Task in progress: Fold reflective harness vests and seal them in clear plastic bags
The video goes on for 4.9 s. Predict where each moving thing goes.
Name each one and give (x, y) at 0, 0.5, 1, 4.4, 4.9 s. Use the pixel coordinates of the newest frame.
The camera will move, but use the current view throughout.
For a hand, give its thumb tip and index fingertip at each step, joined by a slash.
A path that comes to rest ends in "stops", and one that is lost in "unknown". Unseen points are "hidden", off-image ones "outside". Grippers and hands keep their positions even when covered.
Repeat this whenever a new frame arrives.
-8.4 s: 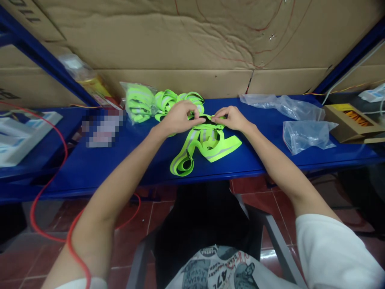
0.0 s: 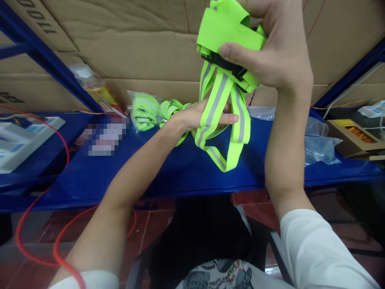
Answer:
neon green reflective harness vest with black buckle: (227, 76) (239, 67) (239, 74) (249, 49) (244, 59)
right hand: (222, 53)/(210, 33) (240, 49)/(233, 29) (240, 58)/(234, 46) unknown

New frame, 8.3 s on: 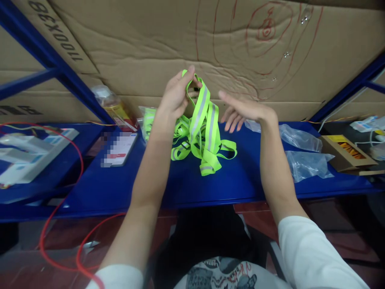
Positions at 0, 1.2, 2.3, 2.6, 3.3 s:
neon green reflective harness vest with black buckle: (203, 128) (209, 82) (212, 103) (228, 123) (239, 123)
right hand: (213, 98)/(222, 120) (310, 53)/(290, 42) (291, 67)/(295, 54) (338, 22)/(322, 13) (298, 69)/(294, 37)

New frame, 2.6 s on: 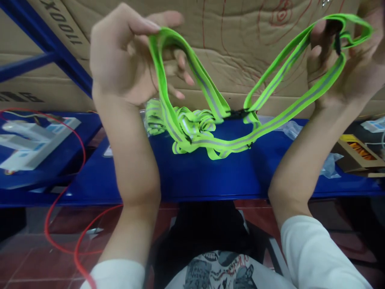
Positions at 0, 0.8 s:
neon green reflective harness vest with black buckle: (235, 116) (248, 115)
right hand: outside (326, 50)/(324, 11)

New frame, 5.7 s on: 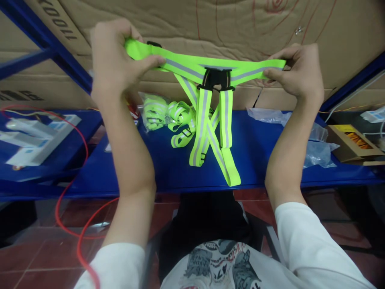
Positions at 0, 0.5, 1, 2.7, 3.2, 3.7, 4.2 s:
neon green reflective harness vest with black buckle: (214, 100) (213, 95) (219, 93) (204, 141) (204, 145) (208, 149) (209, 156)
left hand: (167, 62)/(144, 49) (159, 63)/(139, 55) (161, 67)/(135, 52) unknown

